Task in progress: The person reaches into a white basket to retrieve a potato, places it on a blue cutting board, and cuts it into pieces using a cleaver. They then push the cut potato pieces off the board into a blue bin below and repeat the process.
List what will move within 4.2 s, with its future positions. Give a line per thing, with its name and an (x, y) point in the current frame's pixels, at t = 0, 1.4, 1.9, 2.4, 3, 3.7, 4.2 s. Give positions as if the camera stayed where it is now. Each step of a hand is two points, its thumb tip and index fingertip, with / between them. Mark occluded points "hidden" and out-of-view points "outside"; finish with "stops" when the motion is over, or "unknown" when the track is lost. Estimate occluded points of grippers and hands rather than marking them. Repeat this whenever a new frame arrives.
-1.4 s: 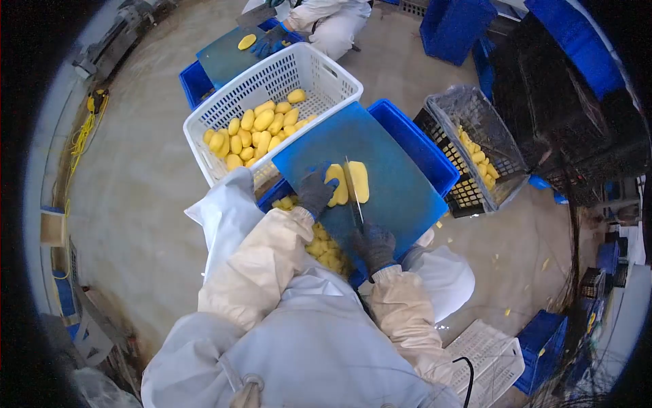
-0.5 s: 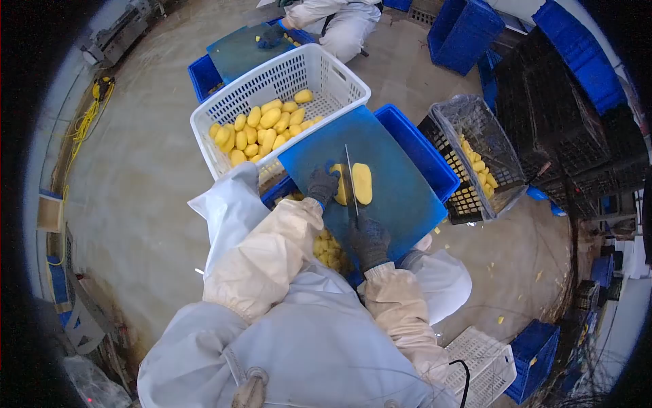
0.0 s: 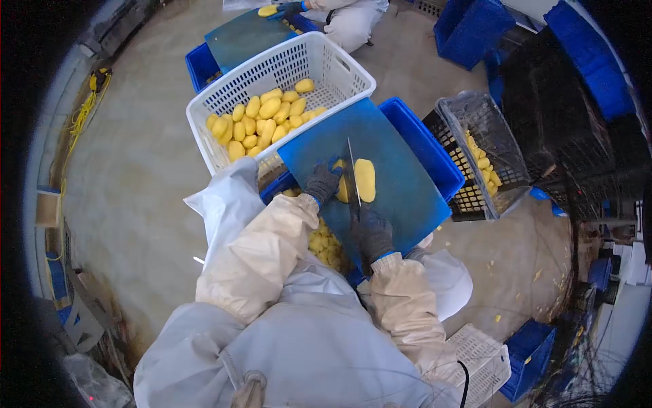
steel cleaver: (352, 178) (420, 188) (410, 190) (387, 181) (367, 170) (370, 163) (346, 140)
peeled potato half: (365, 181) (381, 188) (371, 184) (364, 179) (360, 183) (360, 177) (360, 177)
left hand: (341, 169)/(337, 155) (375, 184)/(385, 179) (375, 172)/(380, 169) (363, 161)/(369, 157) (361, 167)/(359, 156) (340, 161)/(334, 149) (341, 192)/(329, 175)
right hand: (354, 213)/(361, 211) (406, 218)/(407, 218) (397, 224)/(403, 223) (384, 220)/(388, 221) (365, 209)/(372, 207) (369, 202)/(375, 205) (385, 159)/(391, 157)

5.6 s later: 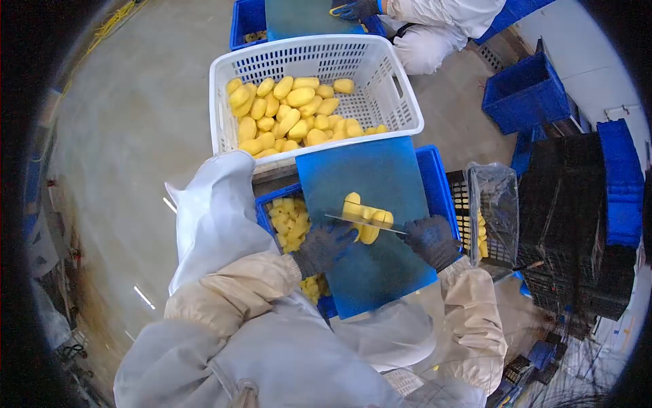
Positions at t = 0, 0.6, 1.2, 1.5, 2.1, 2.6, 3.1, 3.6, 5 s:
steel cleaver: (362, 221) (359, 224) (359, 225) (356, 232) (353, 234) (359, 226) (364, 220) (328, 251) (367, 221)
peeled potato half: (351, 212) (351, 211) (352, 213) (352, 214) (352, 214) (352, 218) (340, 239) hidden hidden
peeled potato half: (374, 225) (374, 225) (374, 225) (374, 225) (374, 225) (374, 225) (358, 251) hidden hidden
left hand: (346, 247)/(352, 229) (344, 247)/(356, 230) (341, 255)/(348, 241) (340, 258)/(349, 246) (342, 255)/(350, 240) (335, 247)/(340, 236) (345, 225)/(346, 212) (301, 202)/(302, 195) (258, 149)/(261, 145)
right hand: (407, 237)/(413, 232) (403, 242)/(409, 236) (399, 243)/(406, 240) (396, 250)/(405, 247) (396, 246)/(398, 238) (400, 253)/(404, 249) (378, 265)/(385, 258) (337, 289)/(346, 286) (363, 250)/(360, 257)

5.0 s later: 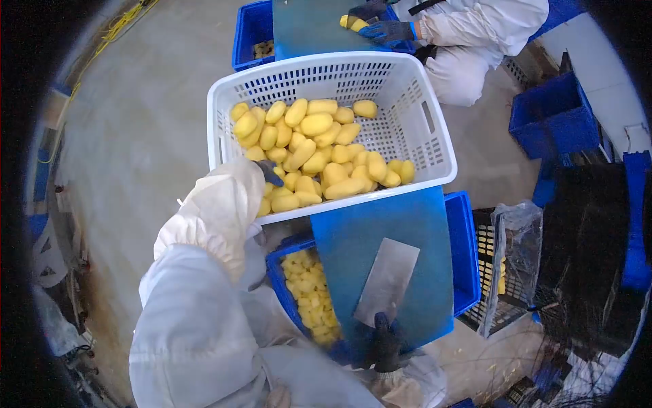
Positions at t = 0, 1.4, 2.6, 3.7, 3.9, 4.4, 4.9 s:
steel cleaver: (387, 283) (420, 316) (382, 307) (381, 298) (387, 316) stops
short peeled potato: hidden (391, 331) (370, 296) (371, 275) (374, 284) (359, 294) (364, 287)
long peeled potato: hidden (412, 332) (399, 292) stops
left hand: (269, 189)/(272, 181) (409, 321)/(416, 315) (369, 298)/(369, 280) (370, 284)/(363, 262) (374, 291)/(368, 270) (376, 301)/(393, 300) (368, 299)/(367, 278)
right hand: (381, 316)/(377, 319) (395, 346)/(397, 345) (356, 347)/(363, 346) (359, 329)/(365, 323) (364, 346)/(369, 339) (372, 339)/(373, 335) (361, 344)/(368, 336)

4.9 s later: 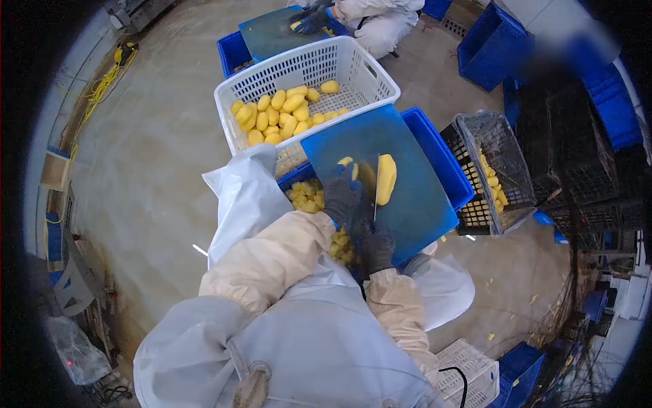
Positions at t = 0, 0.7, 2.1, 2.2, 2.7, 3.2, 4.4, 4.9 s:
steel cleaver: (374, 190) (371, 182) (352, 177) (350, 178) (348, 170) (349, 169) (366, 157) (367, 156)
left hand: (355, 180)/(349, 163) (347, 178)/(344, 163) (339, 174)/(337, 166) (341, 175)/(339, 166) (343, 172)/(340, 166) (343, 174)/(340, 164) (369, 182)/(369, 178) (367, 179)/(367, 175)
right hand: (363, 222)/(370, 222) (362, 222)/(373, 217) (343, 210)/(351, 213) (338, 212)/(346, 216) (336, 203)/(341, 204) (338, 203)/(346, 208) (343, 207)/(343, 210) (347, 207)/(348, 210)

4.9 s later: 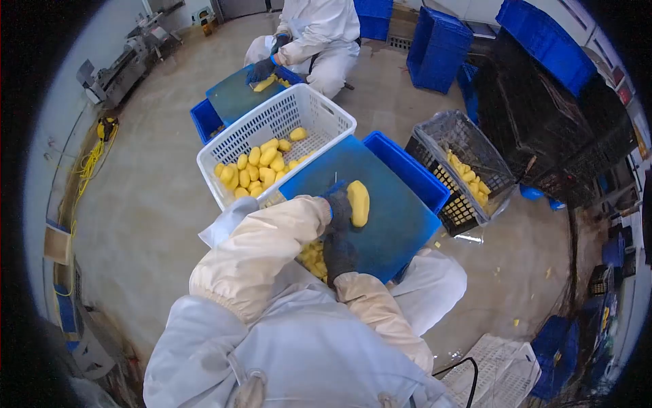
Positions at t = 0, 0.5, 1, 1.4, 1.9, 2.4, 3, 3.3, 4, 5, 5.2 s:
steel cleaver: (335, 187) (376, 204) (409, 203) (346, 184) (316, 201) (320, 210) (316, 214) (318, 216) (381, 175) (352, 218) (343, 212)
long peeled potato: (359, 203) (359, 203) (386, 213) (369, 214) (369, 214) (369, 214) (369, 214) (369, 214) (369, 214) (329, 220) (329, 219)
left hand: (346, 208)/(345, 205) (356, 177)/(347, 165) (389, 208)/(382, 195) (322, 215)/(311, 202) (325, 223)/(319, 212) (325, 228)/(321, 213) (324, 238)/(323, 223) (322, 237)/(322, 222) (341, 244)/(342, 227) (327, 216)/(316, 207) (330, 215)/(324, 208)
right hand: (329, 235)/(331, 238) (358, 243)/(366, 234) (398, 240)/(402, 241) (369, 212)/(373, 209) (352, 203)/(358, 198) (358, 206)/(355, 203) (353, 212)/(358, 208) (357, 215)/(357, 212) (385, 213)/(389, 211) (351, 258)/(361, 255) (344, 251)/(351, 252)

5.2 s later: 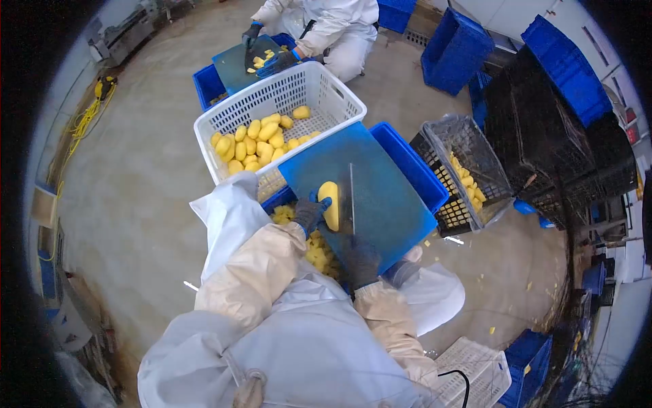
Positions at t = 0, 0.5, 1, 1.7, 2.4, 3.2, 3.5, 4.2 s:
steel cleaver: (346, 200) (338, 198) (332, 191) (355, 204) (416, 206) (395, 225) (389, 226) (372, 215)
long peeled potato: (329, 205) (329, 203) (330, 199) (323, 204) (327, 205) (345, 206) stops
left hand: (330, 201)/(324, 193) (331, 202)/(324, 189) (328, 202)/(320, 191) (320, 203)/(311, 192) (319, 201)/(317, 195) (347, 217)/(343, 199) (360, 220)/(349, 202) (357, 215)/(350, 201)
right hand: (343, 241)/(350, 242) (345, 240)/(332, 224) (333, 229)/(339, 228) (350, 235)/(356, 236) (407, 232)/(403, 236) (391, 246)/(390, 252) (383, 250)/(385, 251) (365, 247)/(370, 252)

